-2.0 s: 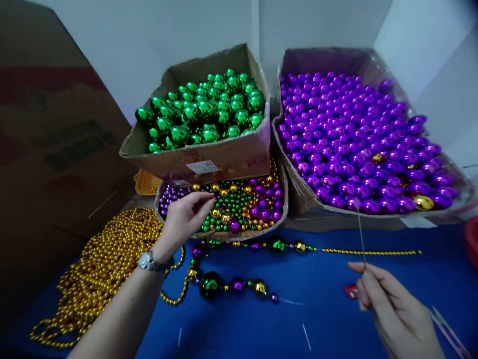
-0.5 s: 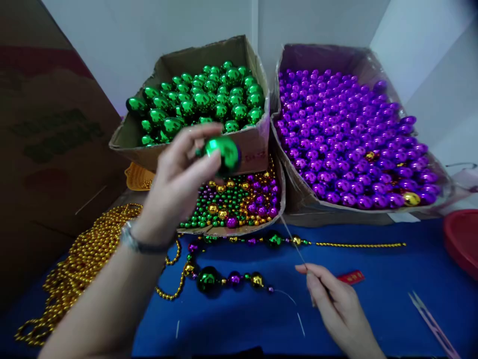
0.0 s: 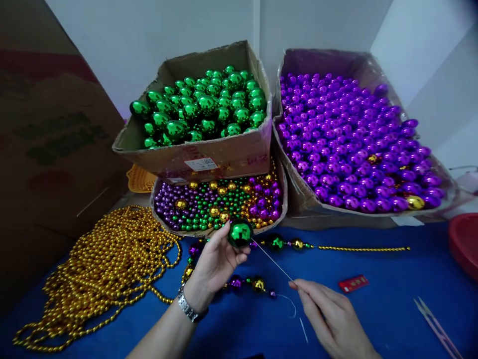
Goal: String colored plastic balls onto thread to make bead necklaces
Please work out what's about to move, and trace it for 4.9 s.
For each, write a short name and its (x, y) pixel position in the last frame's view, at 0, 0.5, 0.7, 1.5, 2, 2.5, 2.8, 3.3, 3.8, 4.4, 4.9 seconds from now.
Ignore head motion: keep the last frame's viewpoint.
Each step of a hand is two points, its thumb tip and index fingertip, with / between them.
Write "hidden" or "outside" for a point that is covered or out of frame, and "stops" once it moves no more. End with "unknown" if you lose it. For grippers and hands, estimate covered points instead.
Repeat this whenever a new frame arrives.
long threading needle: (273, 261) (274, 265) (276, 268) (262, 256) (269, 253) (270, 250) (272, 248) (272, 248) (273, 250) (284, 266) (286, 271)
large green ball: (240, 235) (245, 243) (257, 255) (280, 272) (286, 268) (286, 266) (289, 265) (287, 264) (287, 265) (287, 268) (286, 274)
small gold bead: hidden hidden hidden hidden hidden hidden hidden (257, 229) (259, 232) (275, 253) (276, 259)
left hand: (232, 224)/(241, 228) (244, 239)/(249, 229) (257, 256)/(258, 235) (241, 233)/(244, 222) (246, 218)/(247, 217) (260, 223)/(262, 221) (263, 217)/(267, 214) (253, 225)/(258, 222) (255, 231)/(258, 225) (274, 252)/(274, 247) (276, 253)/(275, 255)
right hand: (305, 297)/(290, 287) (305, 295)/(290, 284) (302, 292)/(289, 284) (301, 290)/(289, 288) (305, 289)/(295, 286) (307, 288)/(295, 284) (309, 287)/(299, 288) (307, 286)/(299, 288) (309, 288)/(298, 286) (303, 286)/(299, 294) (301, 291)/(295, 294)

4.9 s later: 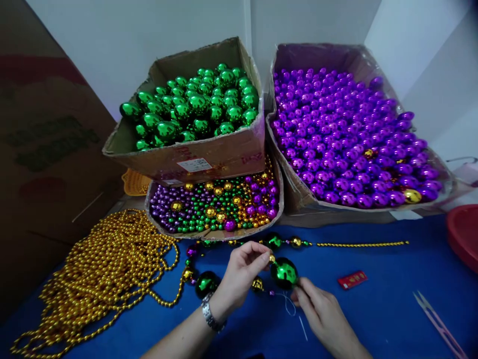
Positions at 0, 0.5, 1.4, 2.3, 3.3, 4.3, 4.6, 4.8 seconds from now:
long threading needle: (282, 271) (283, 264) (294, 243) (269, 257) (273, 263) (277, 246) stops
large green ball: (284, 273) (291, 278) (296, 299) stops
small gold bead: (272, 259) (281, 270) (301, 294) hidden hidden hidden hidden hidden
medium purple ball: (230, 225) (230, 225) (234, 218) (248, 229) (255, 244) (290, 262) (291, 261) (287, 260)
left hand: (271, 254)/(271, 255) (280, 255)/(282, 256) (240, 221)/(241, 213) (243, 228)/(247, 216) (264, 252)/(249, 220) (250, 218)/(250, 219) (245, 222)/(248, 221) (248, 226)/(252, 225)
right hand: (298, 290)/(293, 293) (298, 275)/(285, 265) (309, 281)/(294, 274) (294, 288)/(281, 284) (293, 286)/(281, 287) (305, 282)/(293, 277) (304, 280)/(293, 277) (300, 279)/(290, 280)

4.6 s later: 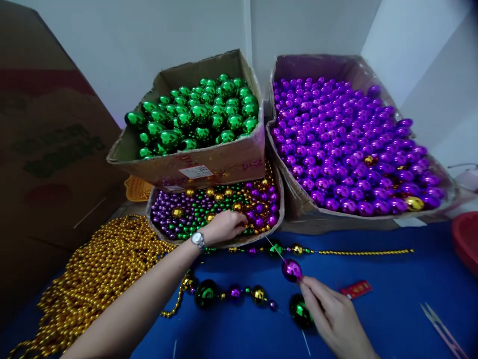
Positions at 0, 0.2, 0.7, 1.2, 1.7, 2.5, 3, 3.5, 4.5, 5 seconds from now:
long threading needle: (278, 252) (274, 253) (271, 252) (272, 257) (267, 253) (262, 257) (264, 259) (265, 257) (310, 234) (317, 243)
medium purple ball: (292, 270) (288, 269) (287, 271) (285, 271) (284, 273) (282, 275) (282, 274) (284, 274) (334, 255) (339, 271)
small green bead: hidden hidden (253, 232) (267, 249) (272, 258) (267, 263) (269, 263) (271, 263) (319, 242) (325, 254)
medium gold ball: (210, 216) (210, 216) (210, 216) (210, 216) (215, 218) (243, 245) (252, 252) (249, 245) outside hidden
left hand: (246, 229)/(248, 228) (249, 234)/(253, 232) (252, 230)/(257, 227) (257, 242)/(261, 227) (222, 221)/(223, 211) (252, 256)/(252, 233) (256, 258)/(258, 239) (255, 250)/(256, 233) outside (338, 342)/(346, 328)
right hand: (305, 290)/(295, 287) (302, 290)/(292, 290) (301, 290)/(292, 294) (302, 289)/(291, 289) (299, 291)/(289, 291) (300, 292)/(288, 288) (300, 291)/(288, 283) (303, 291)/(290, 283) (354, 271)/(344, 268) (355, 287)/(343, 286)

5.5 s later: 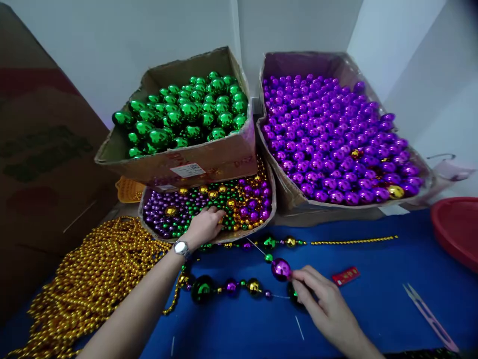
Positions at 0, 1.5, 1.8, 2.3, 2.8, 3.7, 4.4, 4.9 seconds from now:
long threading needle: (261, 251) (257, 256) (246, 250) (257, 240) (252, 242) (261, 235) (251, 243) (251, 243)
medium purple ball: (281, 269) (269, 266) (273, 273) (286, 269) (282, 271) (292, 265) (288, 271) (287, 269)
small green bead: (269, 258) (256, 257) (260, 263) (276, 258) (270, 259) (281, 253) (275, 260) (275, 259)
medium gold ball: hidden (246, 248) (251, 255) (266, 248) (261, 250) (271, 243) (263, 250) (263, 250)
left hand: (223, 224)/(226, 216) (253, 255)/(247, 235) (257, 262)/(253, 238) (220, 212)/(222, 211) (187, 218)/(190, 217) (210, 203)/(211, 197) (237, 232)/(241, 228) (239, 233)/(241, 229)
right hand: (296, 284)/(287, 282) (283, 278)/(277, 275) (283, 275)/(277, 267) (297, 272)/(291, 260) (294, 273)/(288, 263) (300, 269)/(296, 257) (299, 274)/(294, 262) (299, 274)/(293, 262)

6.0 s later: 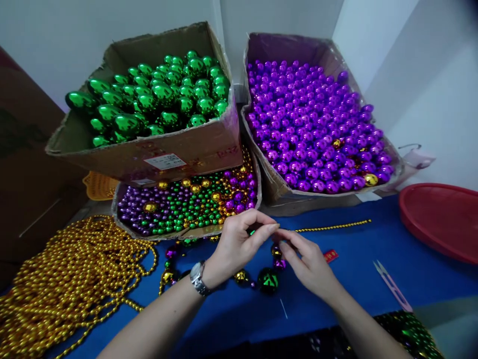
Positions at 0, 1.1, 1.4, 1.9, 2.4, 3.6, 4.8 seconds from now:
long threading needle: (278, 230) (339, 213) (333, 224) (331, 219) (328, 213) (418, 203) (340, 210)
medium gold ball: (276, 250) (307, 249) (307, 249) (304, 260) (302, 269) hidden hidden
small purple bead: hidden (319, 239) (314, 247) hidden hidden (277, 286) (276, 269)
left hand: (275, 227)/(276, 228) (259, 281)/(258, 281) (247, 276)/(241, 281) (310, 259)/(311, 243) (316, 279)/(313, 272) (283, 295)/(269, 286) (281, 284)/(280, 266)
right hand: (284, 245)/(273, 235) (323, 229)/(322, 229) (321, 235)/(319, 238) (312, 245)/(310, 243) (326, 237)/(318, 238) (398, 226)/(391, 225) (335, 239)/(327, 240)

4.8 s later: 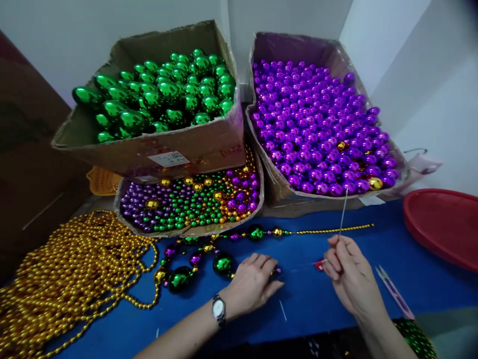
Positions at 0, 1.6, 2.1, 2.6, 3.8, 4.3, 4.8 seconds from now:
long threading needle: (344, 212) (389, 215) (364, 217) (339, 219) hidden (273, 244) (295, 233)
partly strung bead necklace: (180, 279) (205, 275) (178, 311) (157, 292) stops
small purple bead: (277, 270) (299, 275) stops
large green ball: hidden hidden hidden hidden (206, 112) (231, 223) (240, 239)
left hand: (281, 285)/(280, 267) (200, 284)/(220, 268) (182, 325)/(197, 279) (201, 241)/(203, 232) (209, 123)/(202, 110) (226, 221)/(233, 205) (236, 232)/(241, 224)
right hand: (338, 241)/(330, 242) (375, 238)/(374, 237) unknown

